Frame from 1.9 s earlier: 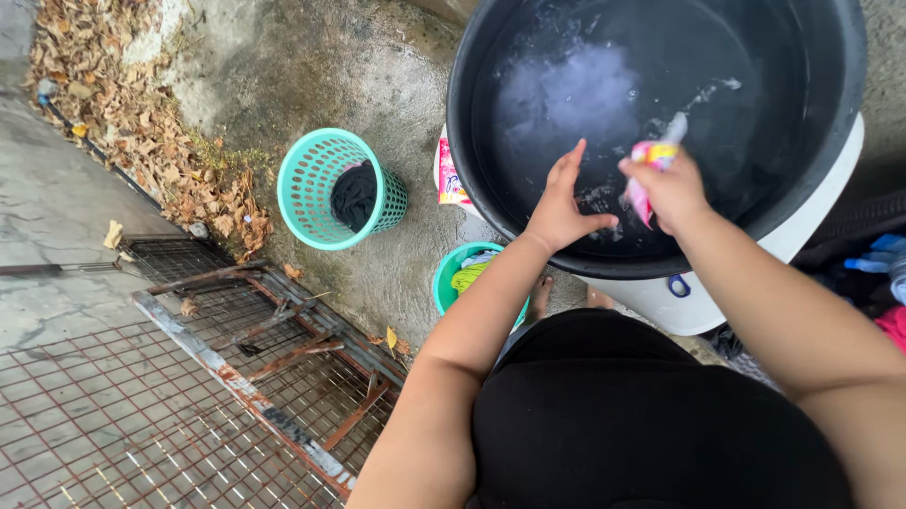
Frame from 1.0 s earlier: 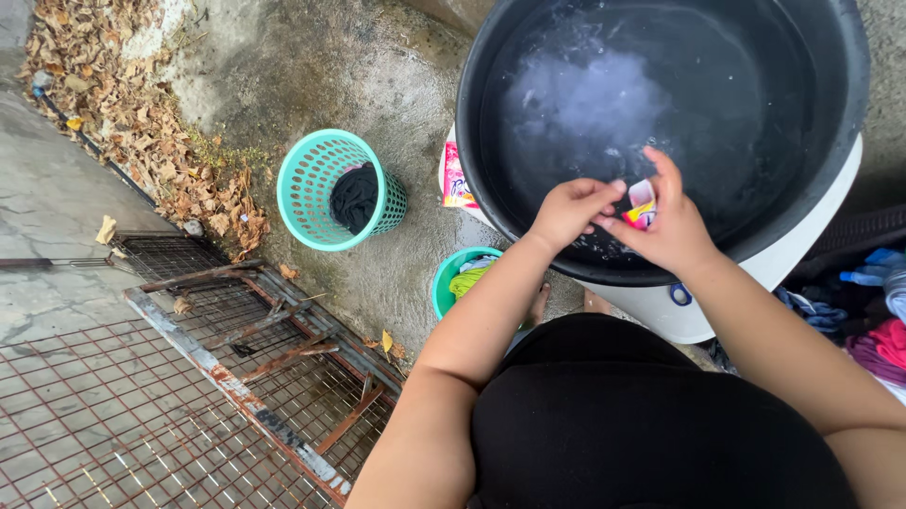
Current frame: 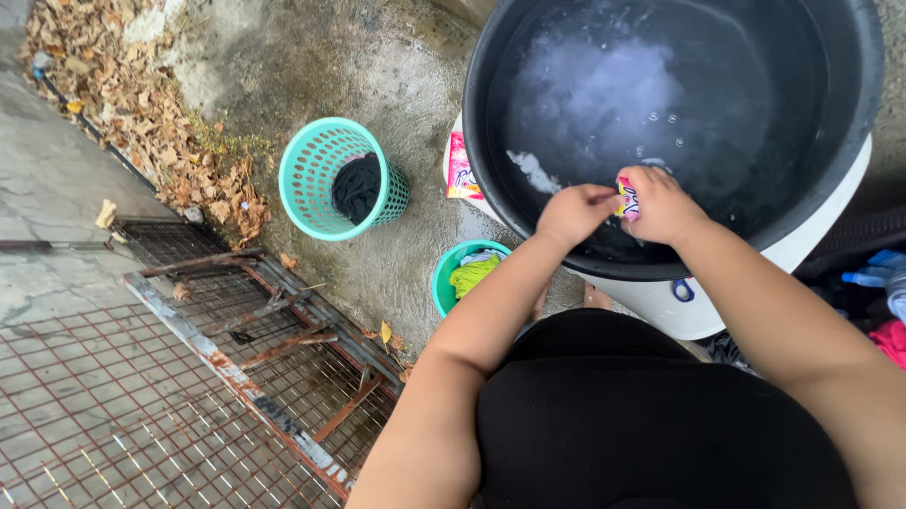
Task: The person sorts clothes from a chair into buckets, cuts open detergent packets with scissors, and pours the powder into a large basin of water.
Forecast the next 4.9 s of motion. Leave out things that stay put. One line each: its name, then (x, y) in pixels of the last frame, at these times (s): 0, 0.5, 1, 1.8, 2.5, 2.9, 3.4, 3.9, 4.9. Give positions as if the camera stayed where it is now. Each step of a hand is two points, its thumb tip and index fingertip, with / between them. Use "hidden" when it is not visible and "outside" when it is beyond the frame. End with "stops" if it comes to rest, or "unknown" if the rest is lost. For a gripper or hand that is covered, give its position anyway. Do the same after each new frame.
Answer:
pink detergent packet: (627, 201) (617, 205) (617, 219) (625, 207) (608, 198) (605, 198) (603, 218) (611, 180) (640, 163)
left hand: (618, 199)/(608, 192) (618, 211)/(601, 213) (610, 213)/(603, 213) (621, 207)/(617, 205) (596, 192)/(590, 188) (590, 199)/(582, 184) (586, 202)/(577, 190) (595, 183)/(580, 176) (584, 178)/(571, 163)
right hand: (627, 223)/(623, 179) (614, 228)/(612, 177) (621, 203)/(632, 206) (603, 234)/(605, 177) (609, 210)/(607, 176) (614, 206)/(598, 194) (613, 205)/(608, 200) (616, 206)/(628, 168) (623, 179)/(639, 154)

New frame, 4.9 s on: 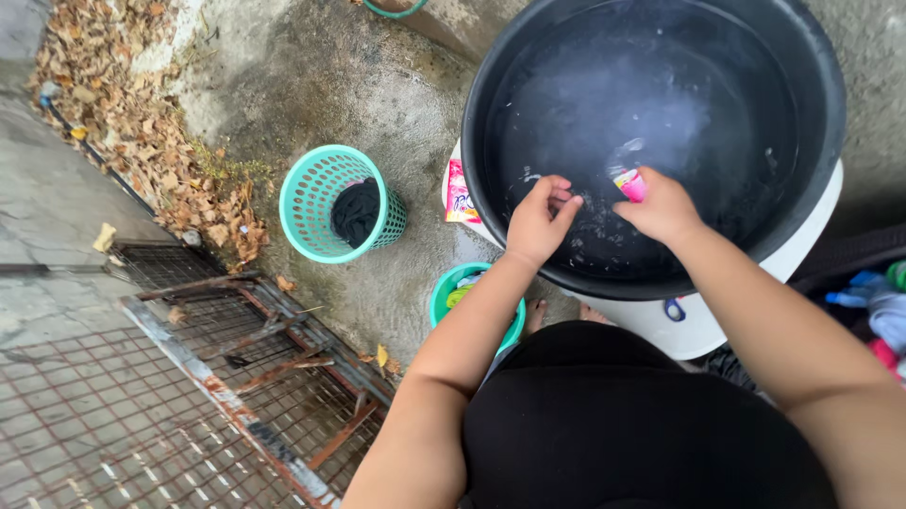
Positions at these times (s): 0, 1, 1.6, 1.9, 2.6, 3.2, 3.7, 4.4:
pink detergent packet: (631, 185) (624, 219) (618, 234) (640, 246) (623, 257) (572, 303) (491, 321) (390, 236)
thin pink wrapper strip: hidden hidden hidden hidden (685, 302) (617, 323) hidden hidden
left hand: (578, 200)/(565, 185) (614, 204)/(622, 204) (629, 215)/(631, 223) (663, 248)/(654, 244) (633, 272)/(624, 257) (581, 328)/(572, 314) (505, 331)/(501, 320) (441, 236)/(433, 217)
right hand: (616, 201)/(631, 177) (630, 203)/(631, 195) (834, 274)/(823, 274) (690, 301)/(702, 304) (698, 303)/(699, 303) (643, 319)/(640, 317) (508, 343)/(496, 332) (437, 290)/(439, 272)

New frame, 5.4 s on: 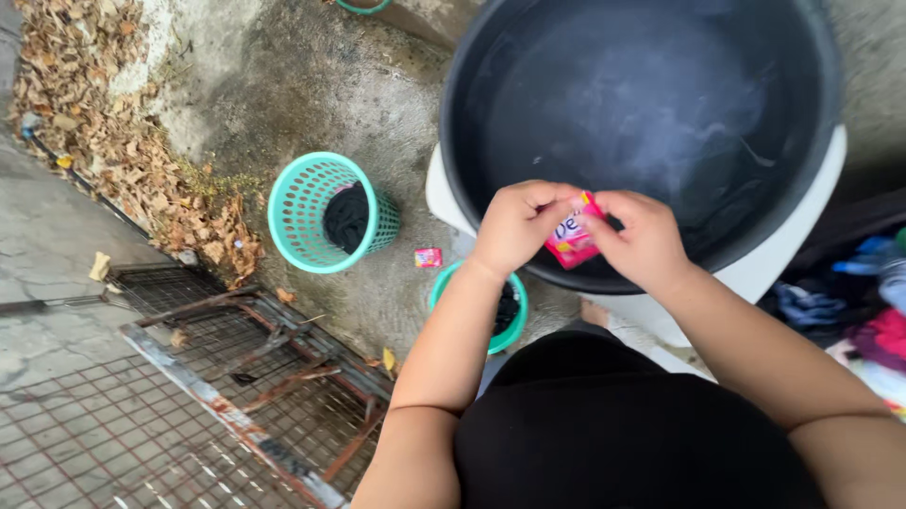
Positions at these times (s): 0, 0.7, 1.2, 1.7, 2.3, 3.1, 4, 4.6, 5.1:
pink detergent packet: (573, 233) (628, 230) (641, 247) (638, 237) (618, 239) (609, 244) (590, 251) (588, 254) (593, 236)
blue-handled scissors: (695, 283) (695, 283) (706, 302) (745, 317) (686, 266) (677, 264) (651, 258) (654, 255) (690, 248)
left hand: (573, 204)/(581, 194) (633, 225)/(637, 214) (645, 243)/(650, 236) (640, 229)/(647, 222) (627, 230)/(628, 231) (622, 233)/(627, 231) (616, 248)/(623, 246) (616, 254)/(617, 250) (610, 233)/(607, 230)
right hand: (582, 221)/(584, 202) (719, 289)/(727, 282) (715, 308)/(719, 296) (737, 342)/(725, 306) (677, 298)/(680, 252) (671, 288)/(657, 251) (645, 284)/(628, 234) (647, 277)/(631, 237) (677, 282)/(659, 246)

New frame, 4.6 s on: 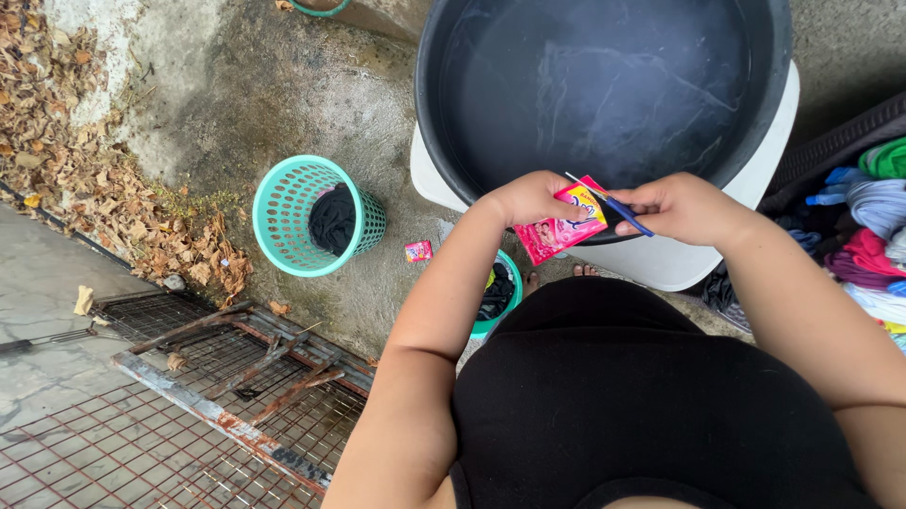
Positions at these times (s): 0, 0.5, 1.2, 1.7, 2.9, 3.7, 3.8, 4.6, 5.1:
pink detergent packet: (561, 221) (564, 203) (559, 179) (562, 190) (569, 165) (545, 151) (547, 152) (556, 178) (556, 184)
blue-handled scissors: (620, 209) (655, 199) (729, 205) (658, 237) (640, 237) stops
left hand: (586, 216)/(589, 213) (579, 197)/(577, 195) (550, 176)/(546, 162) (565, 189)/(560, 178) (573, 168)/(564, 141) (574, 173)/(544, 122) (572, 184)/(540, 121) (545, 198)/(536, 168) (546, 199)/(539, 170)
right hand: (618, 235)/(599, 198) (648, 237)/(628, 205) (707, 206)/(752, 198) (662, 248)/(676, 245) (596, 148)/(590, 151) (569, 146)/(567, 152) (572, 151)/(569, 153) (558, 176)/(552, 177) (558, 184)/(554, 187)

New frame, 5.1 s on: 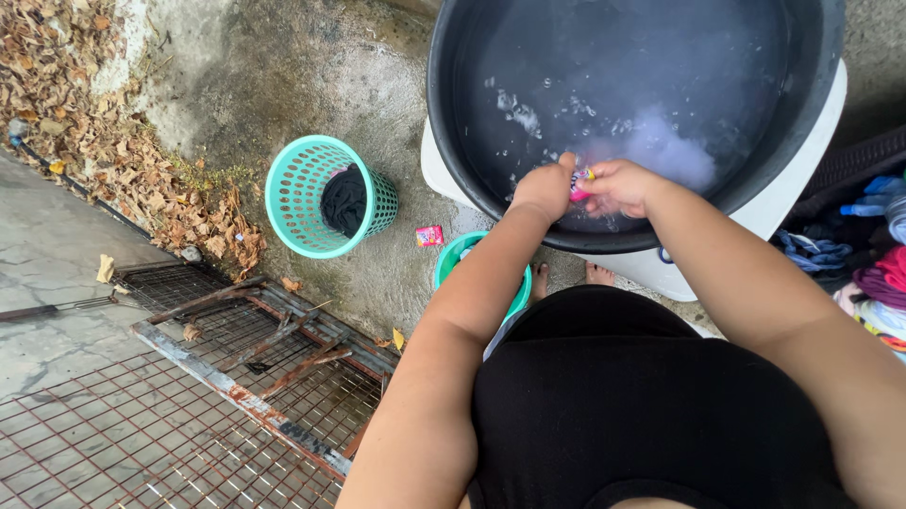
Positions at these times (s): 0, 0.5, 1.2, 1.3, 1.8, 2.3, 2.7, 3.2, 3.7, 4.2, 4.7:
pink detergent packet: (579, 184) (589, 171) (601, 159) (593, 158) (583, 172) (603, 146) (592, 149) (544, 163) (597, 178) (599, 178) (618, 172)
left hand: (567, 200)/(562, 169) (588, 209)/(574, 158) (600, 190)/(578, 126) (605, 194)/(582, 119) (608, 187)/(595, 151) (616, 198)/(568, 118) (617, 183)/(583, 119) (528, 198)/(523, 189) (575, 206)/(572, 166) (591, 215)/(575, 168) (598, 213)/(585, 148)
right hand: (580, 184)/(576, 187) (607, 169)/(598, 155) (613, 155)/(611, 144) (612, 156)/(609, 150) (597, 202)/(600, 172) (607, 149)/(616, 144) (590, 138)/(592, 124) (618, 138)/(618, 143) (600, 171)/(600, 170) (606, 173)/(602, 162) (640, 156)/(647, 139)

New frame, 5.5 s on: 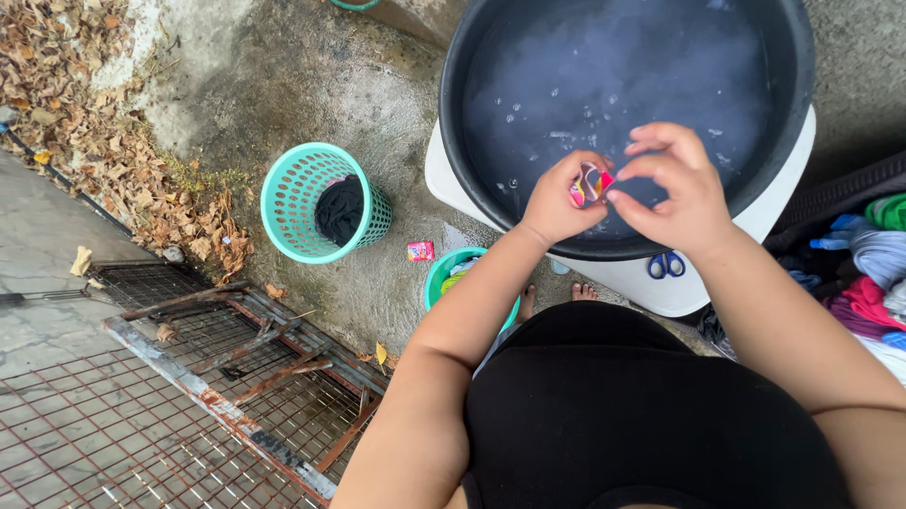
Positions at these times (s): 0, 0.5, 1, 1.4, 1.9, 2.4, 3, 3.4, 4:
pink detergent packet: (589, 185) (602, 182) (683, 151) (634, 196) (632, 200) (619, 184) (592, 200) stops
left hand: (608, 207)/(603, 163) (613, 210)/(572, 130) (595, 222)/(554, 150) (606, 233)/(571, 154) (612, 232)/(582, 156) (608, 198)/(602, 174) (572, 192)/(571, 181) (566, 198)/(563, 199) (570, 197)/(573, 196)
right hand: (608, 196)/(622, 172) (598, 174)/(593, 155) (678, 139)/(684, 134) (636, 154)/(617, 178) (617, 196)/(610, 181) (595, 215)/(616, 140) (592, 211)/(607, 154) (601, 210)/(606, 169) (607, 217)/(609, 172)

